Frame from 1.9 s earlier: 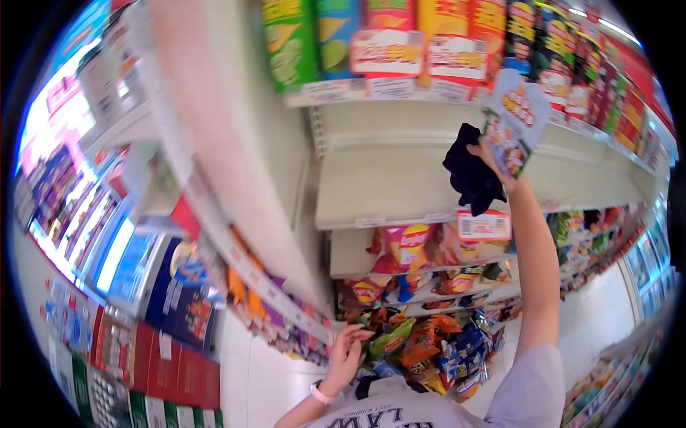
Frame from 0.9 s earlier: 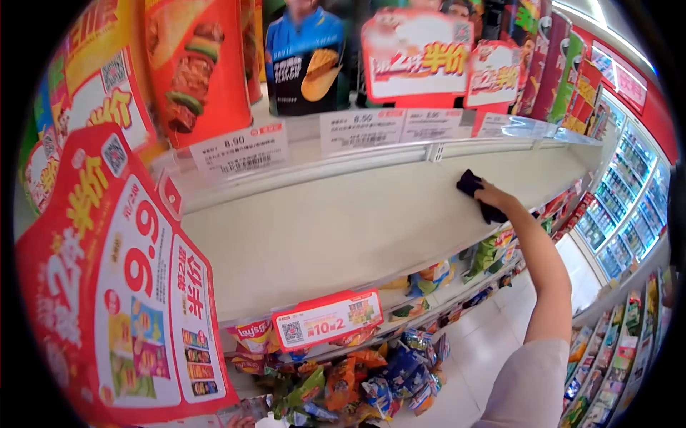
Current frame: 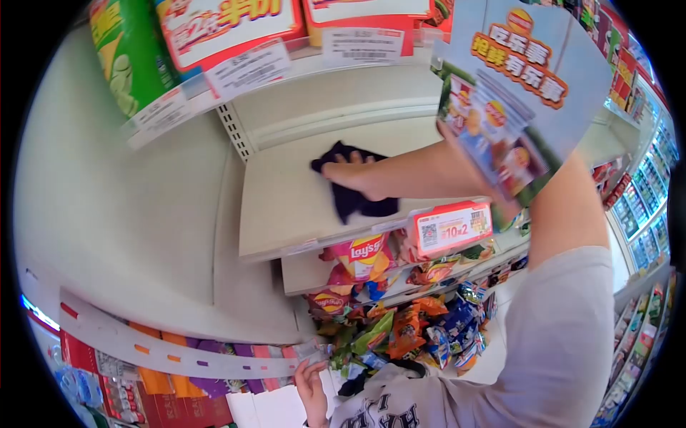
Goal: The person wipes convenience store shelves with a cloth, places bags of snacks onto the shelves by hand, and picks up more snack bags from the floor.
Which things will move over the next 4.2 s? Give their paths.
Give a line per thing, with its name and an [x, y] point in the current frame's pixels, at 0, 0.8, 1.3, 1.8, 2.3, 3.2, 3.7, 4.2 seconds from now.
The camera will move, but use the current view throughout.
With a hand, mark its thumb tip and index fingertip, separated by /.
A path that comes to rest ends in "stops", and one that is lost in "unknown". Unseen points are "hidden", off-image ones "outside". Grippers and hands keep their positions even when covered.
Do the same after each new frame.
dark purple cloth: [352, 184] [272, 160] [440, 144] hidden hidden [230, 173] [226, 164] [240, 175]
left hand: [316, 374]/[308, 361] [324, 386]/[324, 373] [344, 373]/[348, 363] unknown
right hand: [320, 174]/[334, 160] [299, 112]/[263, 122] [463, 83]/[456, 83] unknown

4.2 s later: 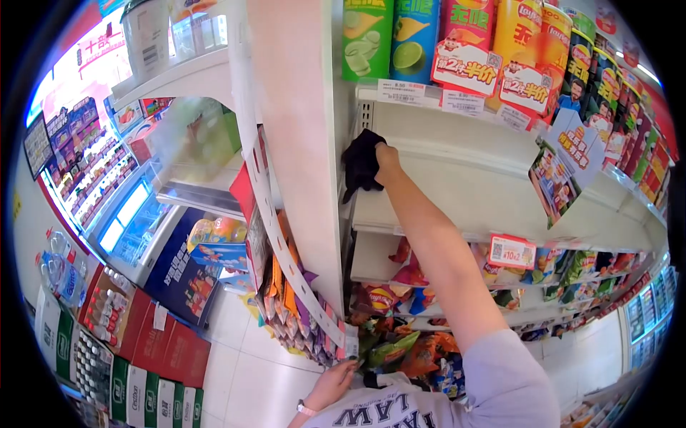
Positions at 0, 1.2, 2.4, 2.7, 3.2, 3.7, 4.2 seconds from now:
dark purple cloth: [361, 164] [475, 375] [546, 392] [601, 376] [613, 347] [643, 251] [587, 231]
left hand: [353, 374]/[355, 362] [448, 361]/[470, 354] [539, 402]/[536, 397] [596, 377]/[592, 374] [617, 346]/[613, 343] [611, 282]/[608, 278] [606, 321]/[600, 318]
right hand: [377, 143]/[372, 145] [501, 369]/[493, 354] [547, 410]/[559, 389] [603, 388]/[604, 371] [615, 349]/[614, 342] [645, 254]/[645, 243] [587, 223]/[588, 230]

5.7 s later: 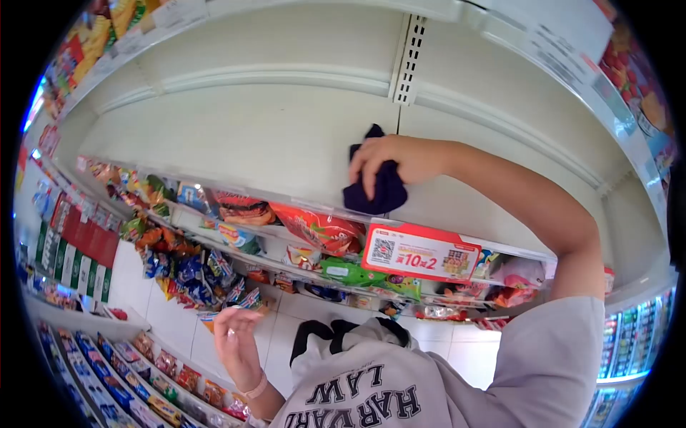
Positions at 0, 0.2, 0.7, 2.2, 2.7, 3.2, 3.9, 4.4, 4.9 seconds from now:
dark purple cloth: [375, 180] [424, 195] [509, 219] [615, 254] [614, 233] [595, 317] outside outside [238, 377]
left hand: [230, 334]/[232, 308] [272, 392]/[267, 363] outside/[421, 427] [552, 356]/[552, 345] [549, 365]/[550, 355] [546, 384]/[548, 371] outside outside [232, 383]/[203, 339]
right hand: [399, 181]/[374, 197] [445, 197]/[426, 210] [518, 218]/[509, 231] [614, 248]/[610, 252] [621, 228]/[616, 234] [603, 313]/[598, 302] outside outside [267, 354]/[233, 348]

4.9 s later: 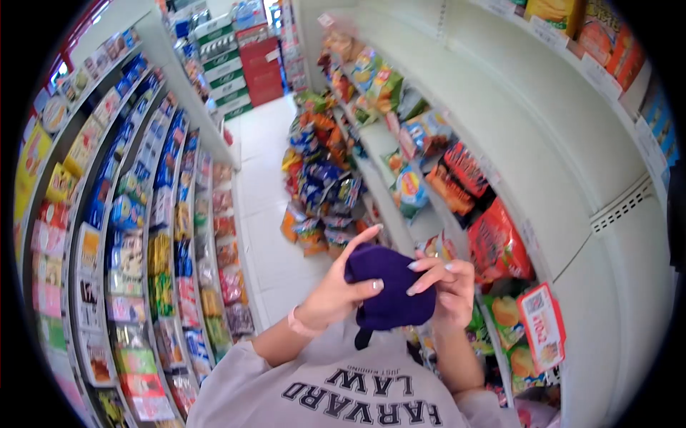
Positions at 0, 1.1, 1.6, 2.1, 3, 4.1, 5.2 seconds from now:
dark purple cloth: [390, 287] [420, 35] [417, 38] [447, 53] [545, 153] [607, 306] [590, 418]
left hand: [385, 286]/[379, 232] [375, 82]/[372, 55] [345, 72]/[349, 68] [349, 73]/[355, 65] [384, 93]/[393, 78] [492, 260]/[498, 250] [554, 427]/outside
right hand: [444, 294]/[436, 266] [416, 24]/[424, 35] [416, 38]/[421, 31] [448, 48]/[454, 50] [546, 149]/[553, 148] [609, 305]/[615, 300] [604, 404]/[611, 399]

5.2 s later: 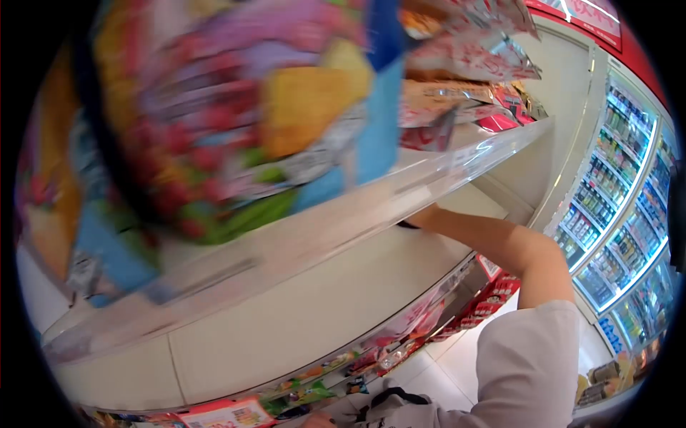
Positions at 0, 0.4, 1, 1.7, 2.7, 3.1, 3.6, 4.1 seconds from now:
dark purple cloth: [407, 224] [455, 178] [484, 195] [507, 321] [506, 318] [499, 315] [502, 326] [504, 400]
left hand: outside [430, 411]/[441, 399] [425, 397]/[434, 386] [485, 329]/[481, 310] [515, 356]/[514, 352] [503, 351]/[504, 348] [491, 336]/[482, 308] [495, 393]/[500, 383]
right hand: [389, 205]/[386, 190] [453, 175]/[451, 165] [477, 185]/[472, 168] [505, 302]/[485, 302] [508, 314]/[491, 312] [508, 319]/[499, 305] [509, 337]/[510, 317] [525, 394]/[517, 379]

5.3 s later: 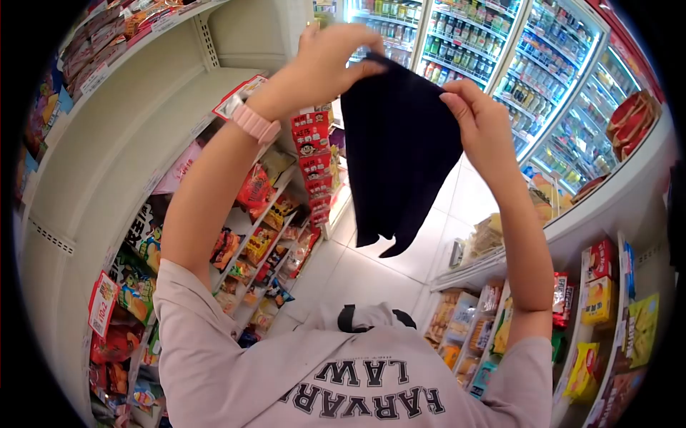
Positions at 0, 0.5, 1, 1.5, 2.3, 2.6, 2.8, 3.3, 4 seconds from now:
dark purple cloth: [394, 150] [435, 102] [467, 107] [508, 63] [492, 41] [495, 37] [496, 30] [497, 38] [454, 162]
left hand: [377, 64]/[373, 52] outside outside [480, 44]/outside [450, 6]/outside [436, 19]/[397, 3] [476, 48]/[454, 11] [445, 30]/[451, 18] [403, 145]/[406, 143]
right hand: [439, 104]/[442, 94] [510, 130]/[512, 122] [548, 96]/[543, 95] [512, 118]/[541, 86] [537, 44]/[531, 17] [527, 19]/outside [526, 0]/outside [545, 51]/[533, 28] [495, 156]/[484, 156]

